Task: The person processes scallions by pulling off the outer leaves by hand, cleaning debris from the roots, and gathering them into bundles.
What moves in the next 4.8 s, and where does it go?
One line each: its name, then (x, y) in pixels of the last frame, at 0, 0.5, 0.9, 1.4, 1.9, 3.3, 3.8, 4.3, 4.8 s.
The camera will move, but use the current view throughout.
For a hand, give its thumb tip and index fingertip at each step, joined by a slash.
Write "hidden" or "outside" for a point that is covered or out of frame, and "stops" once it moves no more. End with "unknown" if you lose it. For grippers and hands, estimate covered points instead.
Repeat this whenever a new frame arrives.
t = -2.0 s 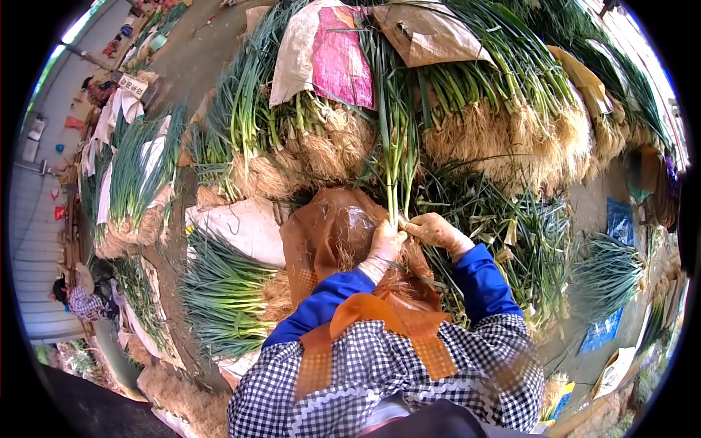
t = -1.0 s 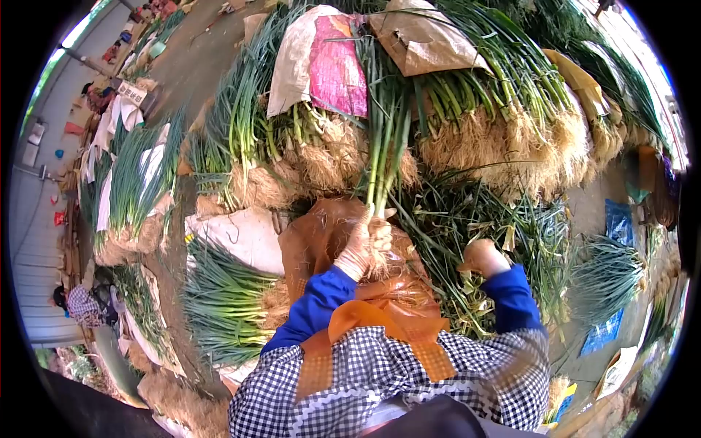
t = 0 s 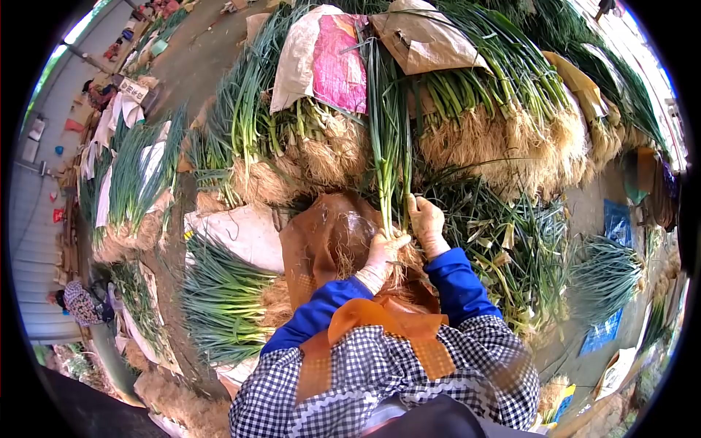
bunch of scallions: (389, 164) (388, 163) (393, 166) (390, 159) (386, 164) (388, 165) (389, 165) (369, 159) (330, 144)
left hand: (406, 237)/(400, 233) (404, 233)/(397, 228) (404, 234)/(410, 238) (400, 224)/(405, 220) (399, 231)/(395, 228) (404, 235)/(399, 231) (403, 233)/(397, 229) (376, 220)/(376, 211) (346, 202)/(347, 188)
right hand: (411, 197)/(417, 209) (407, 191)/(408, 203) (404, 186)/(399, 190) (454, 224)/(464, 222) (402, 201)/(416, 217) (404, 205)/(423, 202) (454, 228)/(447, 242) (400, 191)/(400, 200) (379, 152)/(397, 154)

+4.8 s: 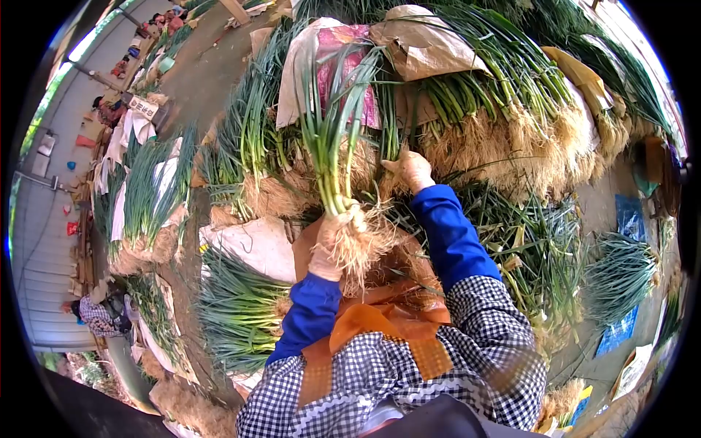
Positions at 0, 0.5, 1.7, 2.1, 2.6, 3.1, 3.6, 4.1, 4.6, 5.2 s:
bunch of scallions: (331, 159) (384, 174) (380, 175) (383, 173) (381, 177) (386, 169) (320, 151) (326, 153) (371, 185) (372, 187)
left hand: (349, 215)/(350, 201) (405, 238)/(403, 230) (388, 228)/(394, 226) (386, 228)/(395, 230) (392, 230)/(398, 228) (394, 235)/(400, 236) (346, 211)/(347, 200) (352, 212)/(361, 200) (409, 243)/(413, 237) (408, 243)/(408, 237)
right hand: (383, 163)/(402, 163) (416, 198)/(411, 206) (435, 239)/(434, 249) (391, 201)/(386, 192) (413, 224)/(419, 236) (393, 204)/(393, 194) (375, 140)/(385, 131) (443, 116)/(462, 112) (412, 227)/(419, 229) (430, 201)/(420, 209)

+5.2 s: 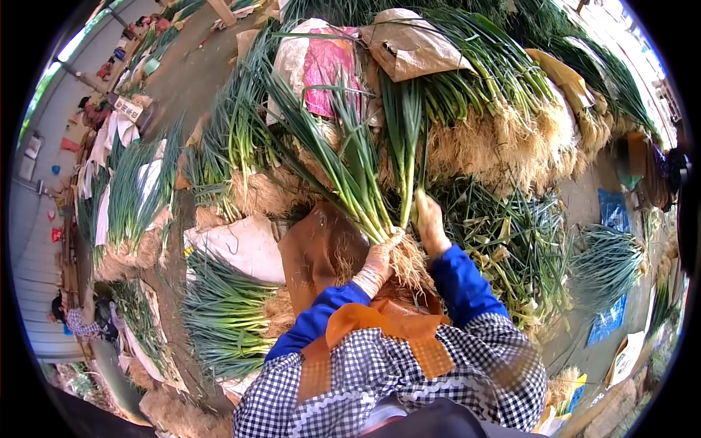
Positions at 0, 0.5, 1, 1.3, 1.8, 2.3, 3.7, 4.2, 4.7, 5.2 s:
bunch of scallions: (361, 181) (362, 174) (366, 180) (364, 177) (360, 179) (363, 177) (341, 170) (332, 157) (353, 174) (361, 178)
left hand: (398, 235)/(398, 230) (384, 227)/(400, 223) (395, 235)/(402, 233) (394, 236)/(400, 232) (398, 236)/(394, 227) (394, 228)/(395, 222) (371, 222)/(380, 208) (350, 226)/(372, 193) (386, 229)/(395, 216) (394, 231)/(395, 225)
right hand: (419, 193)/(409, 201) (408, 186)/(400, 192) (418, 183)/(404, 192) (403, 197)/(397, 208) (402, 189)/(407, 194) (443, 231)/(454, 233) (441, 191)/(435, 199) (428, 114)/(442, 108) (412, 201)/(412, 212) (441, 229)/(439, 240)

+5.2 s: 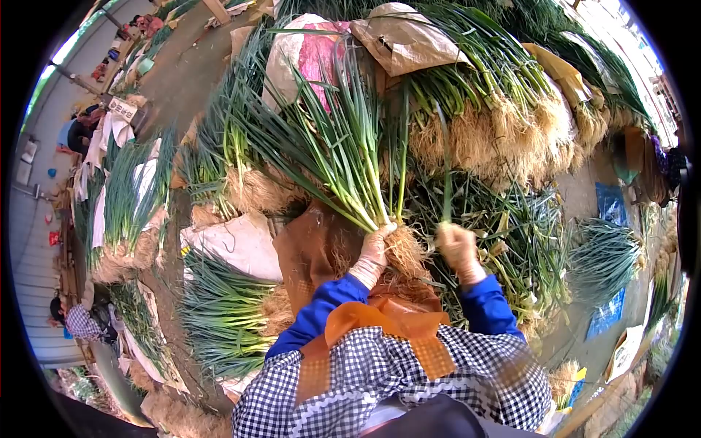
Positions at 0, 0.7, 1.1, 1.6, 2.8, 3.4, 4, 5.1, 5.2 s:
right hand: (439, 224)/(438, 235) (399, 203)/(389, 209) (391, 222)/(394, 202) (401, 245)/(397, 248) (391, 222)/(406, 216) (394, 221)/(395, 218) (398, 223)/(399, 222) (411, 231)/(413, 227) (395, 248)/(405, 241)

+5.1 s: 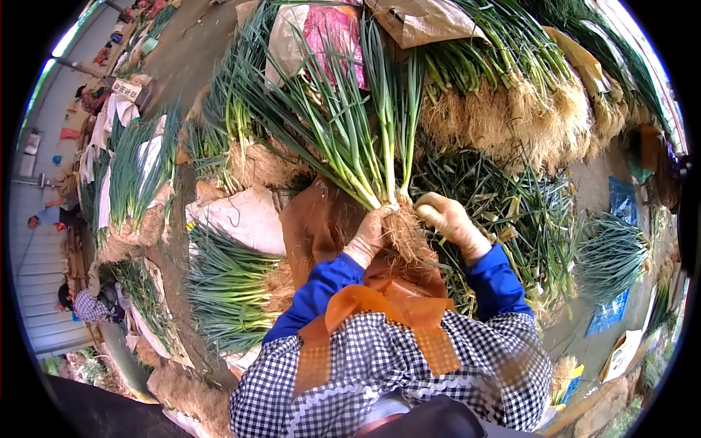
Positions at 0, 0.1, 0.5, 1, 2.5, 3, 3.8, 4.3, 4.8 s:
bunch of scallions: (370, 148) (371, 145) (372, 146) (376, 149) (113, 236) (123, 293) (244, 297) (229, 281) hidden
left hand: (392, 207)/(401, 198) (393, 209)/(400, 200) (396, 201)/(408, 196) (397, 196)/(416, 181) (81, 286)/(75, 254) (97, 331)/(89, 306) (265, 293)/(263, 292) (249, 269)/(244, 265) (419, 198)/(420, 187)
right hand: (419, 211)/(422, 206) (402, 228)/(413, 221) (472, 201)/(473, 188) (424, 176)/(404, 167) (163, 231)/(161, 211) (305, 167)/(308, 167) (524, 223)/(524, 209) (415, 72)/(428, 73) (410, 170)/(415, 173)

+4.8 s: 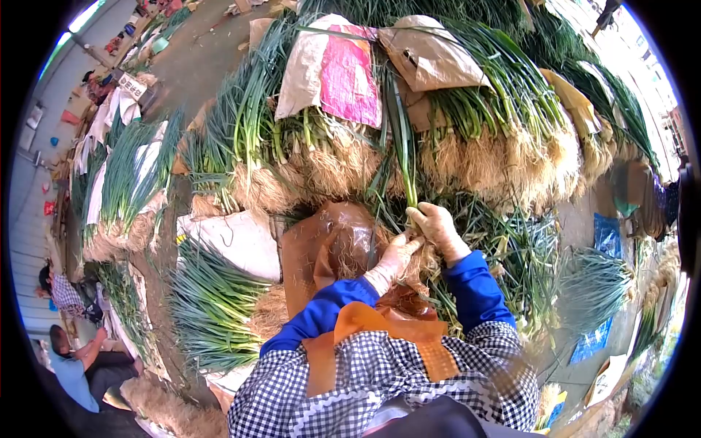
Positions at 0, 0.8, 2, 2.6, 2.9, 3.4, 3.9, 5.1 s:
bunch of scallions: (406, 164) (394, 168) (379, 158) (400, 180) (411, 182) (398, 179) (399, 169) (406, 177)
left hand: (417, 237)/(418, 226) (391, 238)/(400, 238) (393, 215)/(394, 210) (409, 245)/(406, 239) (412, 245)/(410, 240) (397, 240)/(403, 240) (400, 233)/(405, 229) (412, 239)/(409, 229)
right hand: (412, 210)/(416, 213) (398, 182)/(390, 194) (439, 140)/(446, 145) (405, 219)/(413, 225) (461, 230)/(456, 241) (402, 210)/(405, 220) (427, 217)/(432, 217) (421, 202)/(425, 213)

